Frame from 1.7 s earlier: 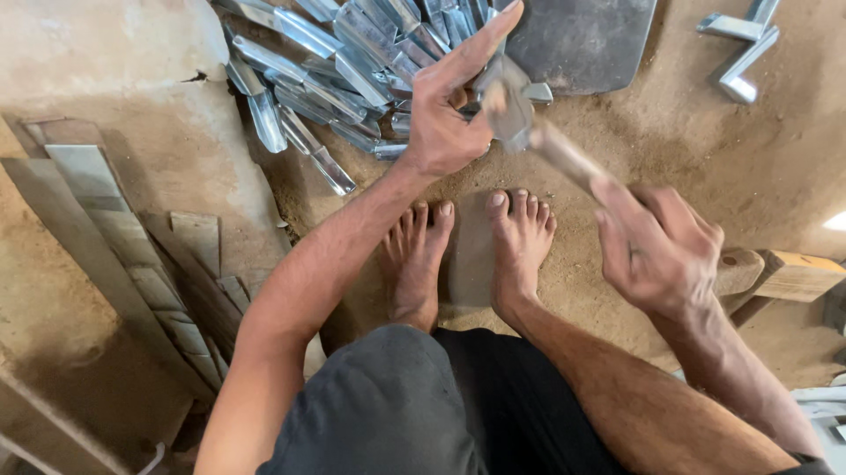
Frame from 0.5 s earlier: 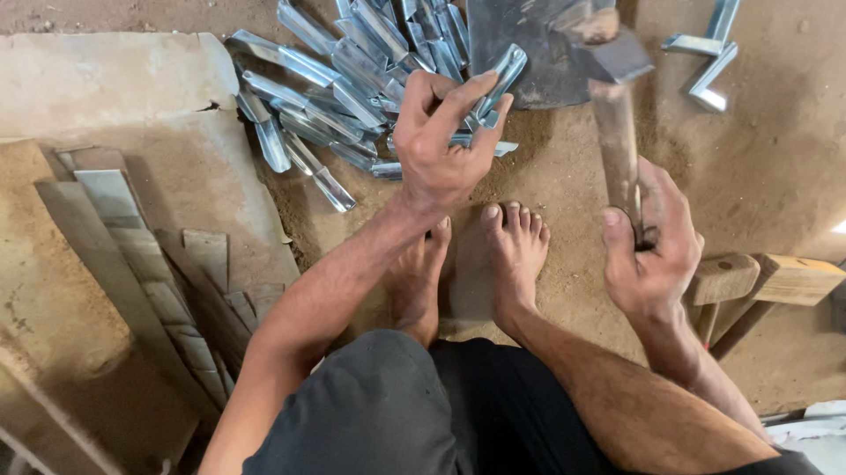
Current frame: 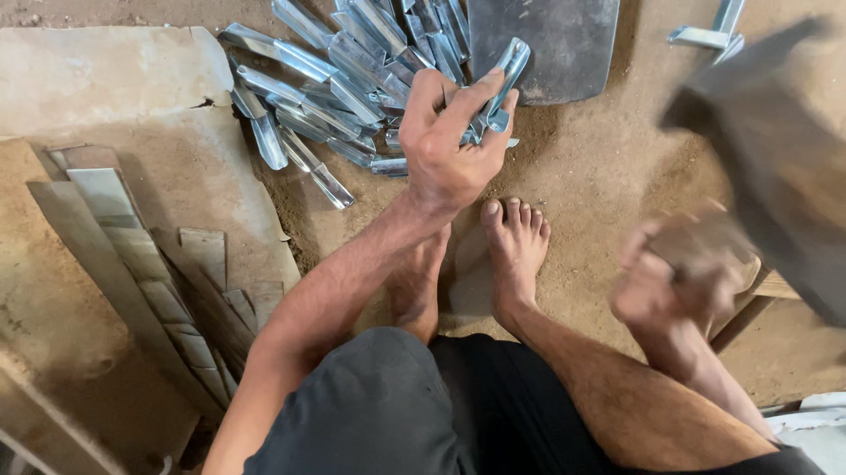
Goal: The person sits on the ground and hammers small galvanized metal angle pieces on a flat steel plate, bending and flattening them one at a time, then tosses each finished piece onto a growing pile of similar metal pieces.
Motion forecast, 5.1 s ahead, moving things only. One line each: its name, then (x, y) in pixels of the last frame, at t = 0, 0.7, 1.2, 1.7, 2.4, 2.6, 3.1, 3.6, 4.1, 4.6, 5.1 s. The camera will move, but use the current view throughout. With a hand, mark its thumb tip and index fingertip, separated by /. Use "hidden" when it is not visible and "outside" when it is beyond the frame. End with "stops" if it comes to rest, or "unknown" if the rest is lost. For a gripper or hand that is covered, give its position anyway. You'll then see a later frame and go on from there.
steel hammer with wooden handle: (753, 185) (520, 224) (554, 251) (554, 251) (554, 251) (554, 251) (524, 220) (586, 221) (550, 149) (550, 168) (604, 115)
galvanized metal angle piece: (502, 86) (614, 74) outside stops
galvanized metal angle piece: hidden hidden outside (489, 131) (536, 160) (530, 189) (486, 167) (495, 88) (488, 66) (491, 72) (489, 87)
left hand: (508, 103)/(495, 71) (560, 112)/(546, 22) outside (495, 80)/(498, 85) (542, 224)/(549, 107) (505, 235)/(542, 146) (498, 197)/(465, 115) (496, 114)/outside (504, 108)/outside (500, 98)/(484, 1) (493, 128)/(475, 19)
right hand: (623, 200)/(659, 143) (536, 260)/(543, 233) (546, 208)/(547, 186) (488, 151)/(499, 106) (518, 177)/(529, 166) (527, 209)/(525, 208) (527, 241)/(550, 210) (595, 256)/(633, 228) (576, 195)/(601, 154) (573, 199)/(587, 160) (618, 192)/(649, 152)

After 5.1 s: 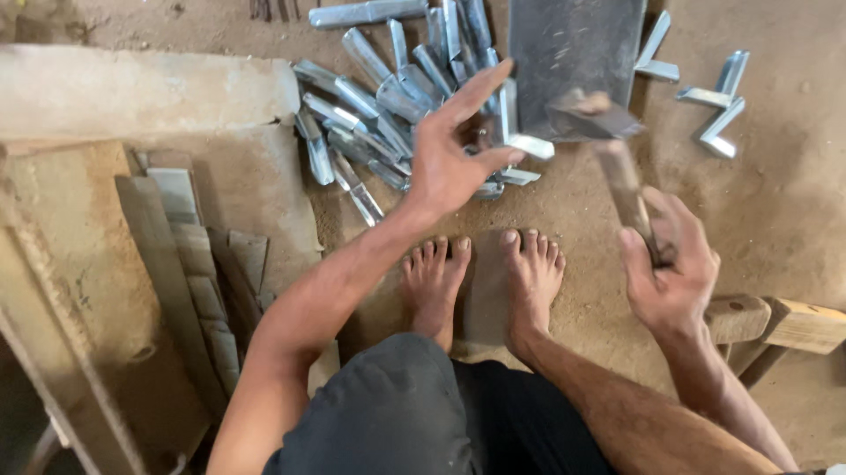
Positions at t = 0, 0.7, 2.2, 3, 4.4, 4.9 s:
steel hammer with wooden handle: (615, 161) (681, 165) (644, 159) (690, 212) (611, 109) (620, 159)
galvanized metal angle piece: (514, 129) (557, 94) (538, 95) (548, 85) (545, 98) (512, 131)
left hand: (515, 165)/(505, 73) (590, 145)/(593, 46) (530, 168)/outside (555, 158)/outside (543, 163)/outside (528, 157)/(521, 112)
right hand: (627, 231)/(655, 196) (684, 258)/(730, 206) (650, 213)/(676, 185) (694, 262)/(723, 257) (648, 190)/(669, 140) (646, 237)/(666, 194)

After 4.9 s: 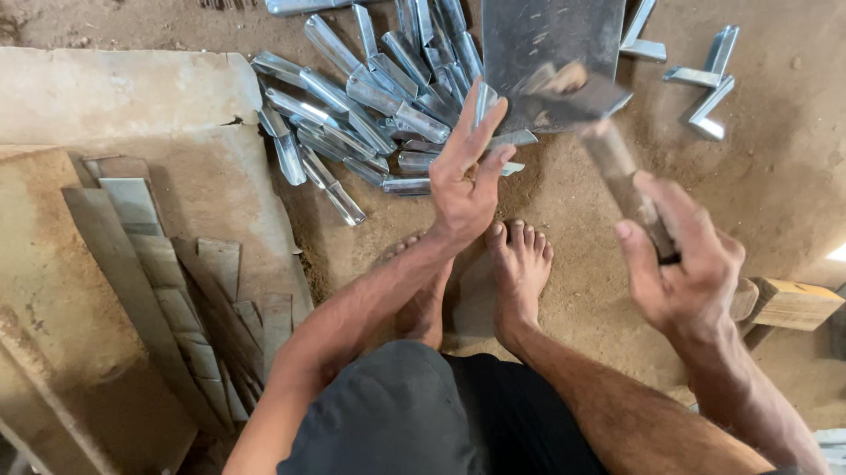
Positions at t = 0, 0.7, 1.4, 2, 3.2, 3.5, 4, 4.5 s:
steel hammer with wooden handle: (605, 145) (581, 149) (554, 157) (517, 241) hidden hidden hidden hidden
galvanized metal angle piece: (492, 119) (484, 115) (485, 117) (632, 100) (620, 91) stops
galvanized metal angle piece: (315, 4) (315, 4) (315, 4) outside (515, 165) (518, 175) (522, 194) (501, 184)
left hand: (510, 145)/(501, 98) (506, 145)/(476, 70) (521, 140)/(497, 56) (368, 3)/outside (510, 108)/(522, 110) (558, 179)/(543, 169) (537, 207)/(542, 184) (500, 118)/(515, 135)
right hand: (633, 226)/(654, 182) (610, 219)/(621, 176) (603, 227)/(608, 187) (558, 286)/(557, 269) (494, 169)/(500, 147) (496, 169)/(505, 155) (496, 167)/(503, 152) (506, 207)/(520, 184)

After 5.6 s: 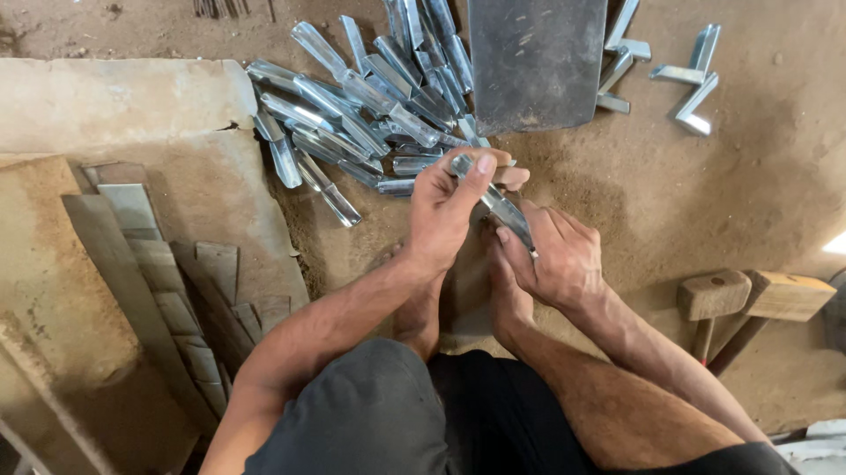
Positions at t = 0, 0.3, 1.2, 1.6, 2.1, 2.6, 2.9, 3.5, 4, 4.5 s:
steel hammer with wooden handle: hidden hidden (506, 198) (519, 245) (605, 240) (542, 161) (544, 161) (542, 161) (562, 154) (661, 172)
galvanized metal angle piece: (496, 205) (510, 215) (513, 239) (497, 157) (489, 147) (483, 101) (483, 100) (484, 99) (488, 121) (540, 27)
left hand: (484, 162)/(504, 160) (521, 188)/(518, 178) (504, 269)/(528, 202) (509, 175)/(470, 101) (490, 169)/(463, 93) (491, 146)/(474, 48) (492, 141)/(483, 47) (491, 142)/(484, 47) (499, 145)/(477, 49) (524, 56)/outside
right hand: (504, 232)/(519, 205) (502, 240)/(513, 223) (517, 262)/(501, 266) (537, 278)/(549, 257) (597, 283)/(612, 284) (575, 235)/(594, 187) (579, 231)/(594, 189) (584, 225)/(595, 185) (600, 214)/(608, 177) (638, 246)/(657, 220)

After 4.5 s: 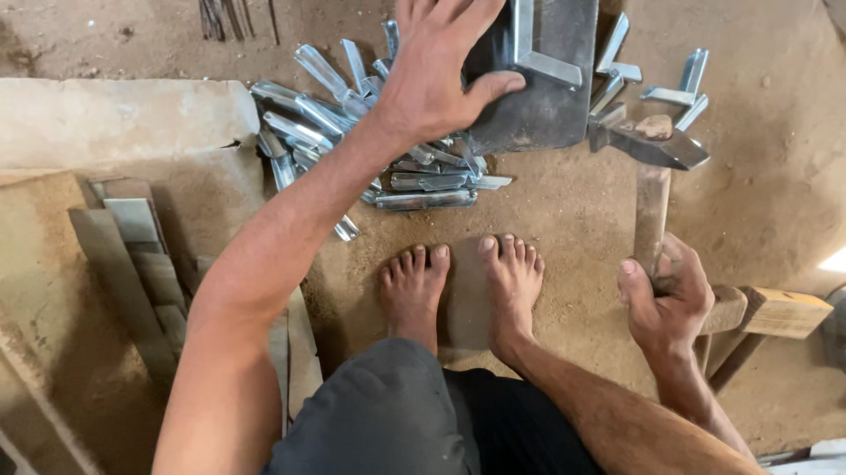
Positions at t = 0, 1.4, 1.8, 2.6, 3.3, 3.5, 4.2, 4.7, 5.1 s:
steel hammer with wooden handle: (652, 191) (635, 221) (633, 223) (556, 250) (579, 290) (579, 290) (579, 290) (633, 259) (635, 175)
galvanized metal angle piece: (533, 53) (531, 83) (533, 47) (539, 27) (542, 235) (547, 255) (515, 96) (516, 106) (523, 162)
left hand: (518, 79)/outside (600, 27)/(573, 2) (547, 101)/outside (510, 7)/outside (548, 270)/(555, 207) (531, 304)/(563, 206) (534, 148)/(541, 62) (539, 140)/(533, 63) (532, 209)/(530, 131)
right hand: (632, 262)/(650, 237) (613, 287)/(632, 260) (611, 291)/(629, 264) (570, 296)/(590, 274) (556, 223)/(561, 199) (563, 241)/(548, 220) (544, 254)/(563, 226) (618, 322)/(640, 310) (682, 284)/(721, 233)

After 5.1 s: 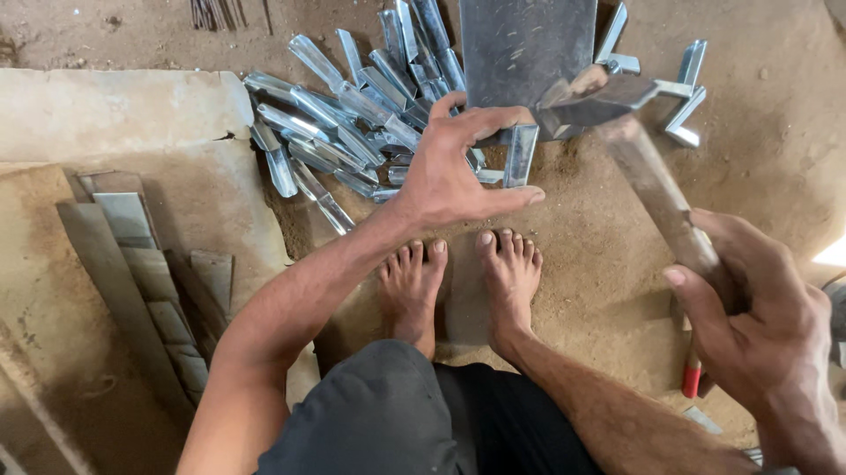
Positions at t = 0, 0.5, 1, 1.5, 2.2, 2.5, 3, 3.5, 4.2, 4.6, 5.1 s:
steel hammer with wooden handle: (637, 161) (620, 167) (605, 133) (564, 93) (601, 157) (601, 155) (657, 196) (563, 156) (584, 91) (636, 117) (508, 188)
galvanized metal angle piece: (521, 154) (508, 77) (508, 71) (501, 92) (493, 92) (498, 92) (513, 86) (507, 87) (508, 89) (431, 112) (475, 125)
left hand: (529, 202)/(528, 124) (510, 169)/(495, 17) (513, 159)/(484, 2) (512, 163)/outside (494, 168)/outside (491, 164)/(508, 2) (541, 133)/outside (492, 160)/(504, 8) (493, 152)/outside (474, 162)/(455, 105) (492, 156)/(461, 81)
right hand: (680, 276)/(720, 225) (632, 252)/(669, 216) (611, 224)/(642, 190) (617, 202)/(631, 153) (624, 227)/(639, 204) (631, 219)/(647, 209) (662, 247)/(690, 240) (596, 215)/(610, 199) (633, 214)/(647, 174) (651, 227)/(685, 194) (589, 259)/(588, 234)

